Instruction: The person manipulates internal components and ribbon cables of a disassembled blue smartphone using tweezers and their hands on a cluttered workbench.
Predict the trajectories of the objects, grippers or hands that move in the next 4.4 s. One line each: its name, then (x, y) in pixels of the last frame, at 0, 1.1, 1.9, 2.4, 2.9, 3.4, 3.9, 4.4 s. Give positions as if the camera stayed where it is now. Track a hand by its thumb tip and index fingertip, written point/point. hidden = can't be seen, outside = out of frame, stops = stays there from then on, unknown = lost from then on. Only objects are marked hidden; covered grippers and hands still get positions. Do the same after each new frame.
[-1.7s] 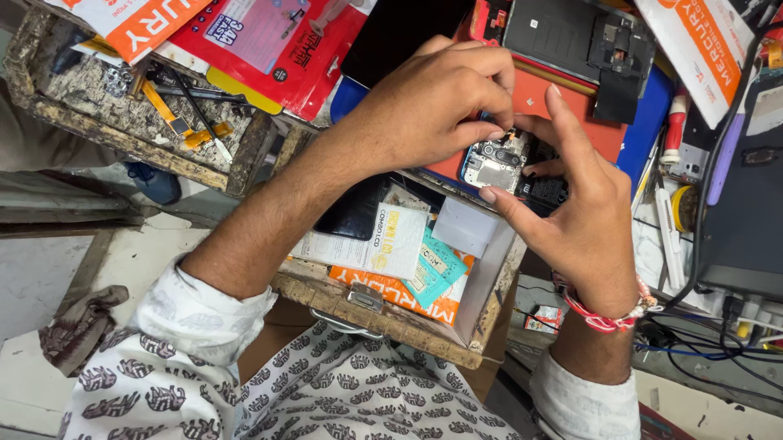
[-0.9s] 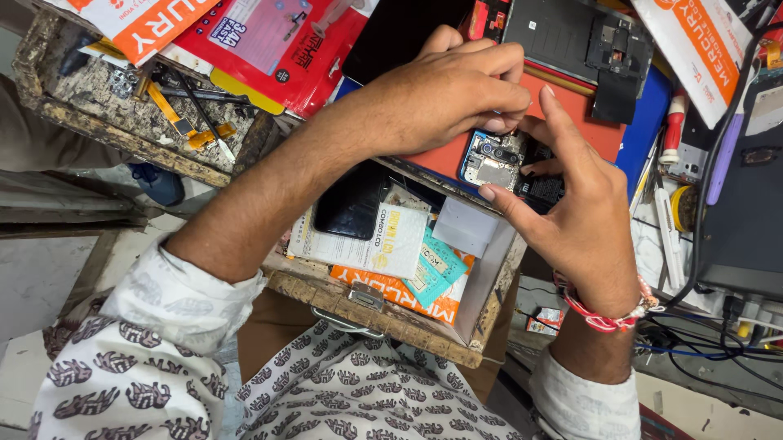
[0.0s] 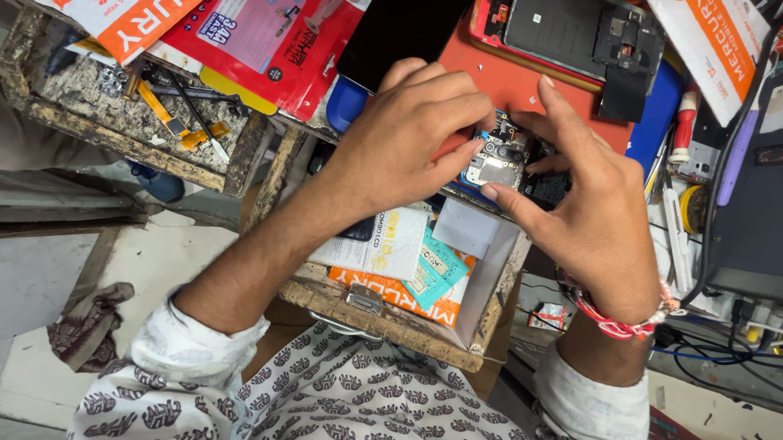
disassembled blue smartphone: (533, 169) (529, 164) (532, 165) (541, 167) (549, 168) (558, 165) (561, 165) (554, 165)
metal tweezers: (655, 171) (655, 171) (655, 171) (655, 171) (655, 171) (671, 204) (685, 233) (644, 208)
left hand: (478, 147)/(480, 128) (473, 144)/(494, 59) (488, 193)/(520, 83) (488, 187)/(516, 90) (492, 195)/(539, 89) (507, 199)/(559, 85) (508, 197)/(549, 93) (506, 199)/(555, 122)
right hand: (487, 194)/(544, 76) (495, 186)/(528, 89) (492, 196)/(540, 67) (564, 200)/(593, 175) (573, 225)/(610, 200) (611, 218)/(648, 195) (674, 240)/(691, 234) (641, 218)/(645, 233)

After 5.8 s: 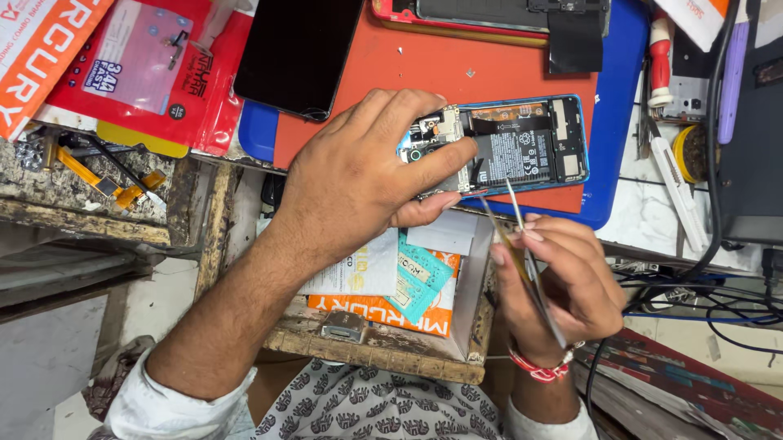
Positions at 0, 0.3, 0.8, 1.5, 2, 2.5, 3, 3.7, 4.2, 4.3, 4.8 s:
metal tweezers: (526, 263) (529, 263) (514, 255) (513, 257) (521, 260) (555, 304) (515, 267) (517, 260) (510, 261) (515, 270) (541, 344)
left hand: (450, 207)/(466, 150) (451, 215)/(468, 147) (453, 224)/(469, 148) (448, 222)/(464, 147) (449, 224)/(465, 148) (448, 228)/(467, 147) (448, 224)/(465, 149) (453, 224)/(465, 149) (452, 219)/(462, 147) (451, 221)/(460, 148) (432, 189)/(456, 149)
right hand: (496, 242)/(530, 232) (495, 234)/(518, 228) (481, 229)/(501, 224) (482, 225)/(502, 222) (491, 225)/(509, 224) (512, 270)/(533, 264) (481, 228)/(499, 227) (488, 217)/(502, 218) (487, 221)/(500, 222) (490, 231)/(506, 230) (515, 273)/(519, 258)

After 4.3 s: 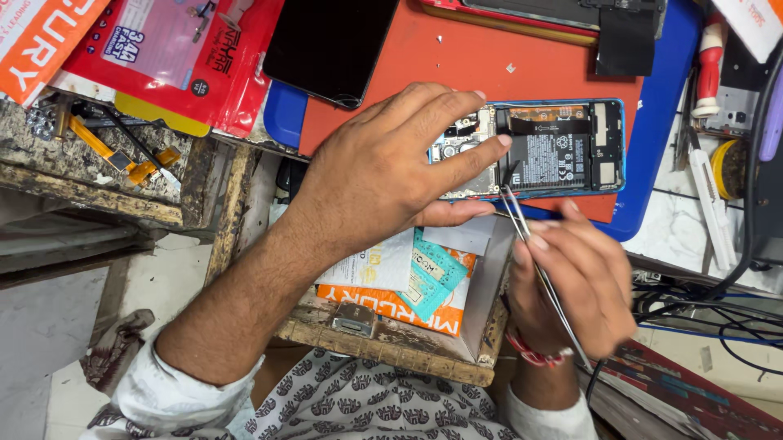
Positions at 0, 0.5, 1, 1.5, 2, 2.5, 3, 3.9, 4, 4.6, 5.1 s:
disassembled blue smartphone: (527, 149) (523, 150) (521, 150) (521, 149) (504, 154) (503, 156) (513, 157) stops
metal tweezers: (546, 276) (571, 355) (506, 285) (536, 238) (576, 174) (578, 114) (659, 167) (567, 178) (564, 180) (577, 174) (577, 173)
left hand: (479, 220)/(498, 144) (462, 185)/(494, 145) (458, 189)/(491, 145) (457, 185)/(486, 148) (442, 208)/(449, 125) (466, 203)/(448, 122) (464, 223)/(455, 128) (475, 219)/(464, 116) (473, 217)/(466, 101) (470, 214)/(469, 115) (472, 217)/(463, 107)
right hand: (519, 234)/(536, 234) (546, 279)/(549, 263) (483, 223)/(494, 195) (538, 216)/(628, 127) (501, 209)/(536, 96) (524, 97)/(518, 74) (678, 107)/(604, 119) (521, 146)/(527, 116) stops

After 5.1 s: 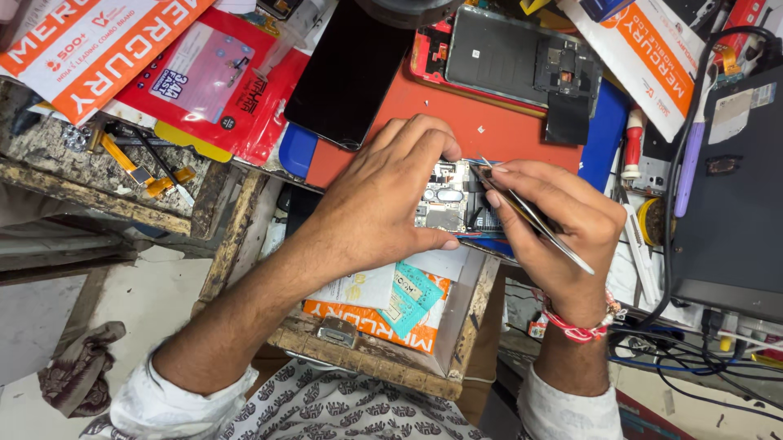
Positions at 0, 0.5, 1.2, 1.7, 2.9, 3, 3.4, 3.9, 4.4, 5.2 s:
disassembled blue smartphone: (487, 199) (485, 197) (485, 197) (476, 198) (506, 202) (504, 242) (475, 266) stops
metal tweezers: (533, 218) (530, 217) (620, 212) hidden hidden hidden (604, 215) stops
left hand: (452, 247)/(450, 159) (453, 245)/(446, 163) (446, 245)/(439, 169) (443, 244)/(438, 171) (481, 170)/(474, 88) (483, 194)/(486, 118) (473, 222)/(488, 181) (449, 218)/(494, 169) (466, 213)/(491, 174) (476, 232)/(495, 182)
right hand: (493, 192)/(502, 170) (493, 188)/(500, 168) (603, 216)/(638, 216) (519, 194)/(525, 165) (538, 162)/(529, 150) (547, 199)/(536, 181) (509, 253)/(507, 225) (514, 249)/(518, 225) stops

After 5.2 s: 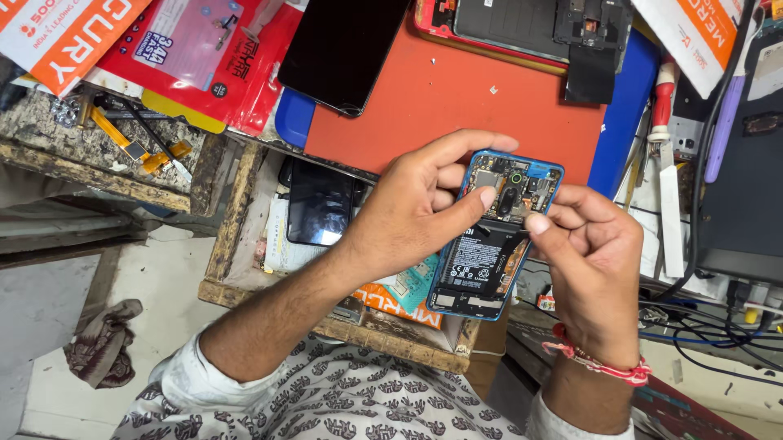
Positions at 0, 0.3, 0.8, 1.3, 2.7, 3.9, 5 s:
disassembled blue smartphone: (494, 235) (492, 237) (495, 233) (494, 232) (494, 223) (498, 204) (493, 169)
left hand: (493, 198)/(514, 144) (490, 200)/(512, 150) (474, 193)/(509, 132) (482, 197)/(507, 125) (488, 202)/(518, 149) (481, 172)/(485, 117) (456, 156)/(436, 115)
right hand: (532, 220)/(533, 192) (532, 216)/(530, 192) (533, 213)/(536, 187) (534, 217)/(534, 189) (516, 220)/(525, 193) (477, 251)/(587, 171) (481, 212)/(476, 183)

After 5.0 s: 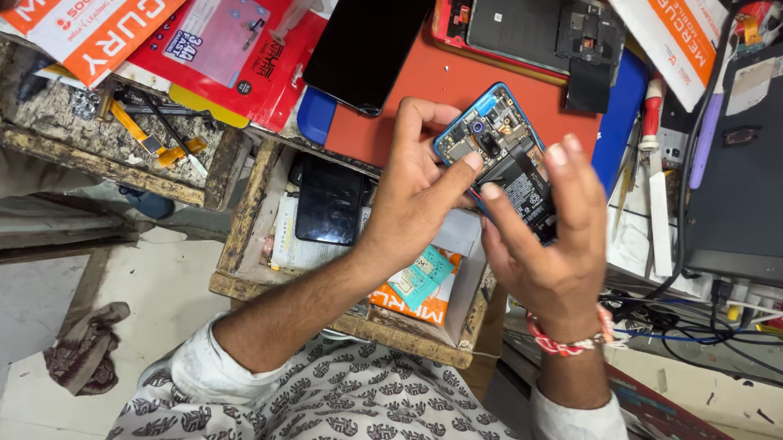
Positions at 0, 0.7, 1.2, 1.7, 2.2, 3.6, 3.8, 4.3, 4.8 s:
right hand: (493, 212)/(494, 183) (490, 218)/(480, 172) (485, 218)/(485, 174) (483, 216)/(487, 174) (483, 214)/(482, 170) (474, 215)/(497, 163) (472, 212)/(493, 161) (475, 207)/(494, 158) (474, 213)/(492, 158)

